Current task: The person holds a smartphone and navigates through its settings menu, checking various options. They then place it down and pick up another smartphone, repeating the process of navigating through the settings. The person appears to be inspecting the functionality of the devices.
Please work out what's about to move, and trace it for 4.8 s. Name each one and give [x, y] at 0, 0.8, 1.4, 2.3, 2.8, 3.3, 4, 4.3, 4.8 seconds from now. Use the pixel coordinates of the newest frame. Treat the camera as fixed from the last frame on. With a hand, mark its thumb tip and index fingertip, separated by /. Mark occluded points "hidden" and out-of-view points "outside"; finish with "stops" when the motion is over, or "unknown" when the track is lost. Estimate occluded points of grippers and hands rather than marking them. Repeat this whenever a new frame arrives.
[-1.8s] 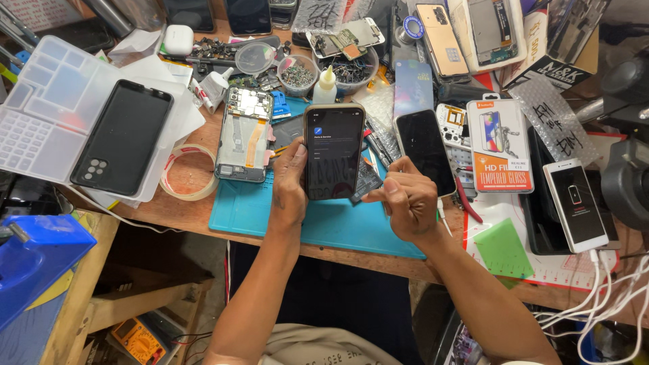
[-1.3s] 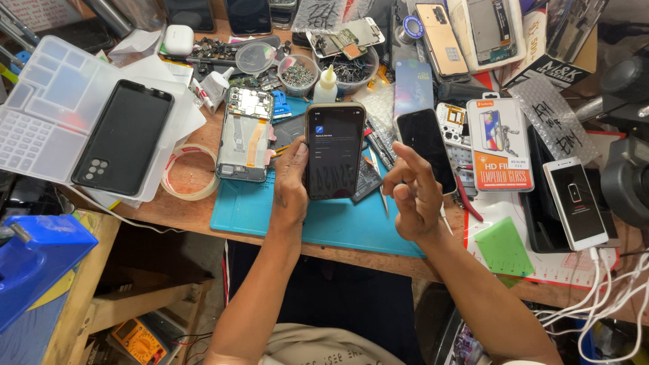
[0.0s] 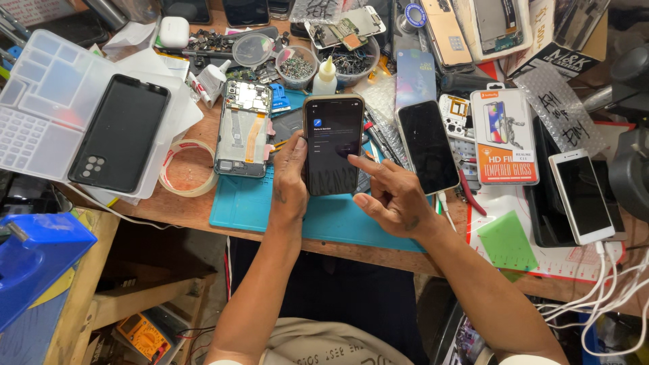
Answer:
right hand: [354, 198]/[354, 156] [351, 199]/[353, 156] [350, 200]/[352, 155] [348, 208]/[350, 154] [353, 196]/[354, 154] [393, 198]/[372, 149] [399, 175]/[370, 177] [398, 187]/[389, 126] [384, 191]/[389, 129]

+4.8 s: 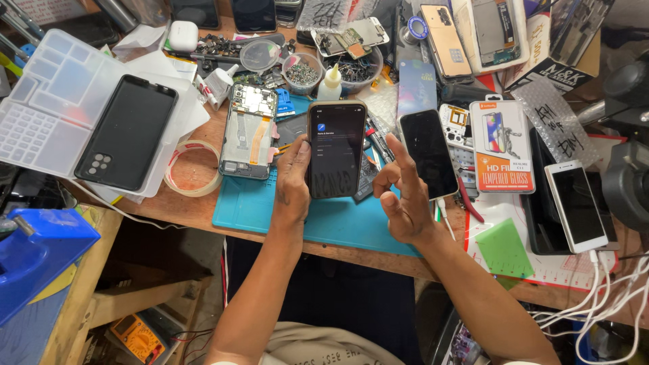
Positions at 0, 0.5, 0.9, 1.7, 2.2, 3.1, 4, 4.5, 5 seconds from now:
right hand: [388, 195]/[392, 136] [374, 195]/[368, 152] [371, 198]/[367, 153] [366, 198]/[363, 155] [362, 202]/[355, 162] [376, 197]/[363, 159] [374, 194]/[363, 161] [376, 192]/[363, 163] [397, 176]/[400, 214]

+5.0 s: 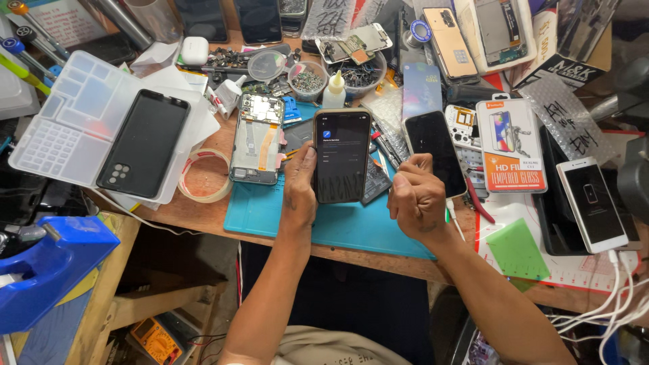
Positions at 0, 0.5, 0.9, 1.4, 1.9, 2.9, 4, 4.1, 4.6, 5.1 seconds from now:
right hand: [403, 177]/[408, 215] [392, 180]/[369, 167] [386, 182]/[368, 164] [353, 214]/[348, 171] [364, 201]/[363, 165] [355, 208]/[357, 168] [362, 199]/[366, 159] [361, 201]/[365, 159] [369, 197]/[371, 156] [378, 193]/[376, 155]

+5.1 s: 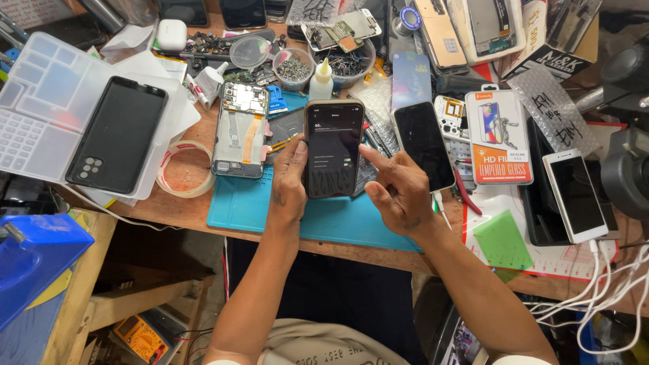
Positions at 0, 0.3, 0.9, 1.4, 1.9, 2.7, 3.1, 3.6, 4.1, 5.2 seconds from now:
left hand: [301, 143]/[322, 135] [301, 143]/[321, 135] [297, 145]/[309, 132] [297, 143]/[316, 131] [297, 144]/[318, 134] [297, 144]/[314, 134] [298, 142]/[321, 137] [298, 142]/[321, 137] [299, 144]/[320, 138] [295, 141]/[316, 133]
right hand: [366, 186]/[364, 146] [362, 180]/[362, 146] [362, 176]/[372, 136] [359, 177]/[370, 140] [351, 190]/[353, 157] [345, 196]/[343, 155] [349, 191]/[350, 144] [355, 191]/[345, 155] [355, 188]/[349, 148] [355, 194]/[340, 179]

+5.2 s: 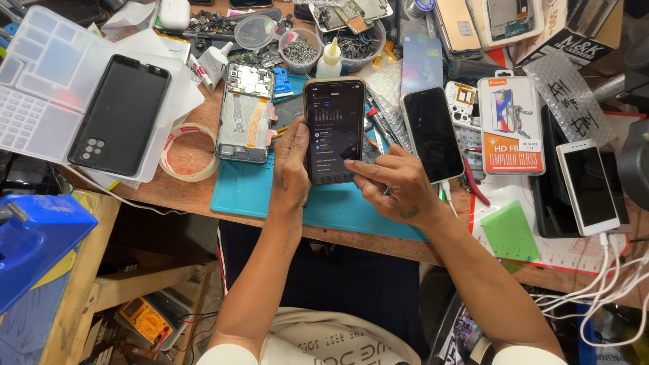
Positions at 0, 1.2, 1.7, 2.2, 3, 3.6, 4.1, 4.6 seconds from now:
right hand: [362, 181]/[346, 165] [368, 171]/[359, 156] [366, 169]/[360, 157] [367, 169]/[361, 157] [367, 170]/[361, 152] [348, 168]/[353, 121] [354, 180]/[361, 138] [343, 152]/[344, 113]

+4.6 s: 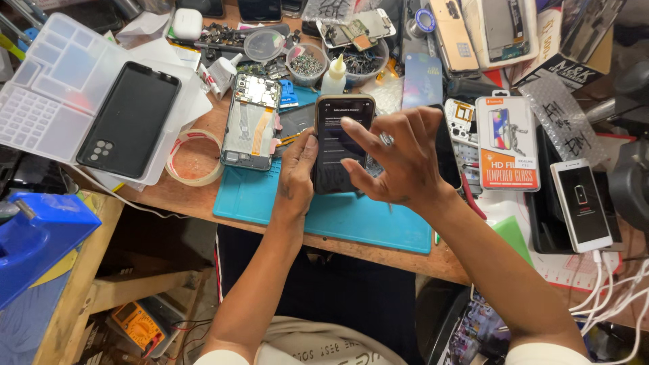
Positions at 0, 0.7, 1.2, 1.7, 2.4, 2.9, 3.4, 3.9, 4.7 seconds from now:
right hand: [346, 163]/[350, 125] [328, 153]/[332, 111] [363, 161]/[371, 140] [354, 172]/[360, 135] [349, 187]/[352, 158] [347, 184]/[350, 152] [332, 169]/[337, 113] [373, 155]/[385, 132] [356, 176]/[365, 139]

